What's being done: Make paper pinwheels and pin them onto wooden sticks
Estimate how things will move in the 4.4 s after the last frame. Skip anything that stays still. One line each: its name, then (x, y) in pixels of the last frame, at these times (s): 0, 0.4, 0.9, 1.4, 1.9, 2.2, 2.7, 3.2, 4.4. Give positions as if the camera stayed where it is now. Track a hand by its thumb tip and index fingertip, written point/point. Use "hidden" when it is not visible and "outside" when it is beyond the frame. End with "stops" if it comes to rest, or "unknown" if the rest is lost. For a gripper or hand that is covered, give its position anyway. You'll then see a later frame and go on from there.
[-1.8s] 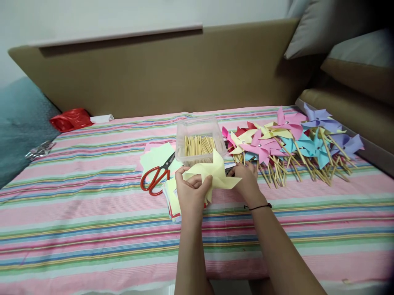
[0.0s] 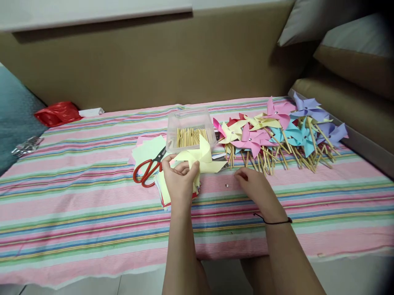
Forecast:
yellow paper pinwheel: (199, 161) (202, 161) (202, 161) (202, 161) (199, 160) (203, 161) (212, 161) (214, 162) (218, 164)
small metal thumbtack: (227, 186) (227, 181) (228, 173) (229, 163) (233, 166) (234, 159) (218, 166) (218, 168) hidden
left hand: (199, 161)/(177, 157) (203, 161)/(181, 158) (203, 162)/(181, 158) (203, 161)/(181, 156) (200, 160)/(178, 157) (203, 162)/(182, 157) (215, 165)/(195, 157) (218, 166)/(199, 158) (218, 168)/(198, 159)
right hand: (237, 178)/(233, 181) (228, 184)/(226, 187) (227, 182)/(226, 185) (230, 163)/(239, 158) (239, 159)/(242, 158) (236, 162)/(235, 158) (220, 166)/(220, 165) (220, 168)/(221, 167) (221, 169)/(233, 146)

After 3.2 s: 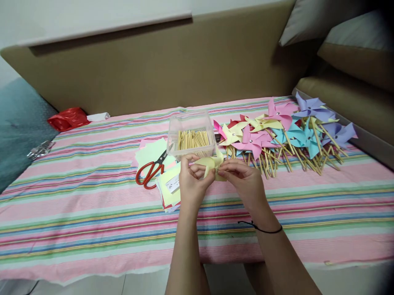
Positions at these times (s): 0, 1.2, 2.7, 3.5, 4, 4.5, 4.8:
yellow paper pinwheel: (212, 165) (217, 167) (220, 169) (178, 174) (169, 177) (166, 174) (173, 176)
wooden stick: hidden hidden hidden hidden hidden (182, 123) (209, 171)
left hand: (217, 169)/(198, 161) (217, 171)/(198, 161) (221, 171)/(202, 159) (170, 167)/(168, 161) (159, 170)/(158, 164) (160, 169)/(160, 163) (170, 172)/(168, 165)
right hand: (219, 171)/(220, 170) (220, 171)/(233, 148) (222, 171)/(232, 151) (187, 134)/(186, 135) (189, 144)/(192, 142) (184, 126)/(185, 124) (202, 157)/(202, 156)

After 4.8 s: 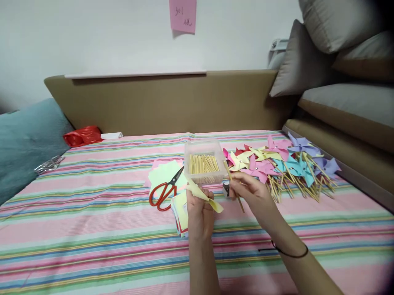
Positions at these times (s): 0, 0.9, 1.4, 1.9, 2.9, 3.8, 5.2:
yellow paper pinwheel: (203, 196) (240, 198) (240, 198) (238, 196) (243, 196) (244, 199) (224, 181)
wooden stick: (236, 193) (246, 198) (245, 199) (244, 197) (246, 195) (245, 197) (233, 202)
left hand: (203, 192)/(196, 185) (240, 195)/(218, 174) (239, 194)/(213, 171) (237, 193)/(209, 170) (240, 191)/(211, 170) (244, 195)/(214, 171) (224, 182)/(202, 178)
right hand: (231, 180)/(228, 179) (246, 202)/(243, 198) (245, 204)/(243, 198) (244, 204)/(243, 196) (250, 200)/(246, 193) (247, 200)/(245, 198) (236, 210)/(233, 208)

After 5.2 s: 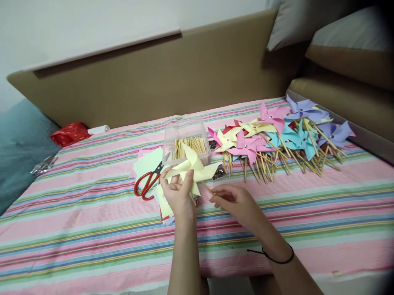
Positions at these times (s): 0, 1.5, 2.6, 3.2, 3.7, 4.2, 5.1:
yellow paper pinwheel: (193, 169) (203, 160) (249, 121) (242, 128) stops
small metal thumbtack: hidden (204, 159) (247, 121) hidden hidden hidden hidden
wooden stick: (209, 189) (214, 190) (260, 144) hidden hidden hidden hidden
yellow paper square with diagonal cuts: (166, 202) (166, 202) (166, 202) (166, 202) (174, 199) (170, 201) (209, 183)
left hand: (193, 170)/(172, 167) (201, 173)/(189, 169) (197, 168)/(193, 169) (157, 172)/(156, 173) (180, 200)/(167, 191) (171, 202)/(163, 198) (176, 201)/(169, 193)
right hand: (211, 198)/(209, 195) (214, 196)/(213, 197) (261, 149)/(261, 151) (244, 169)/(244, 165) (189, 194)/(187, 190) (185, 196)/(189, 185) (232, 180)/(232, 175)

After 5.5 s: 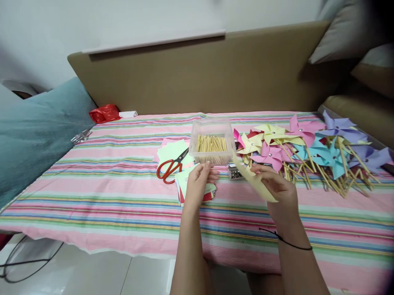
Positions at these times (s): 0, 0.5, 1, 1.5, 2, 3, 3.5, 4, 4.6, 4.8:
yellow paper square with diagonal cuts: (254, 179) (241, 173) (237, 173) (237, 173) (238, 174) (240, 175) (242, 175) (239, 171) (241, 187) (243, 189)
left hand: (210, 161)/(215, 168) (237, 174)/(232, 170) (234, 173)/(229, 171) (232, 173)/(230, 172) (234, 175)/(232, 174) (237, 175)/(230, 168) (239, 175)/(230, 166) (237, 172)/(225, 163) (226, 163)/(222, 162) (231, 167)/(229, 164)
right hand: (254, 180)/(255, 179) (262, 169)/(260, 162) (255, 171)/(253, 167) (248, 183)/(246, 181) (244, 173)/(246, 176) (240, 176)/(245, 176) (241, 175)/(247, 175) (240, 172)/(253, 159) (241, 184)/(249, 166) (240, 187)/(246, 168)

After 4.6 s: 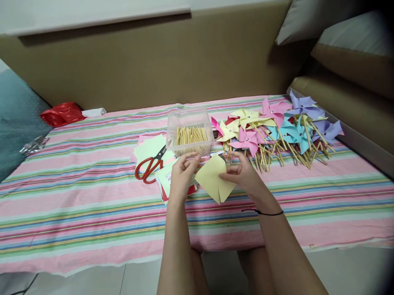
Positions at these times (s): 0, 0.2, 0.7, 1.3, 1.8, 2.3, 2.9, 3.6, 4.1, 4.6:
yellow paper square with diagonal cuts: (217, 178) (217, 180) (217, 181) (216, 179) (216, 178) (216, 179) (213, 169) (219, 164) stops
left hand: (202, 156)/(199, 154) (207, 158)/(206, 155) (219, 174)/(208, 156) (218, 174)/(207, 163) (218, 174)/(207, 163) (218, 173)/(207, 163) (214, 161)/(198, 152) (208, 162)/(201, 157) (215, 163)/(214, 161) (219, 163)/(206, 161)
right hand: (220, 173)/(227, 154) (219, 177)/(225, 157) (217, 177)/(222, 157) (217, 177)/(223, 156) (217, 175)/(223, 155) (215, 176)/(222, 155) (216, 166)/(228, 152) (224, 161)/(238, 153) stops

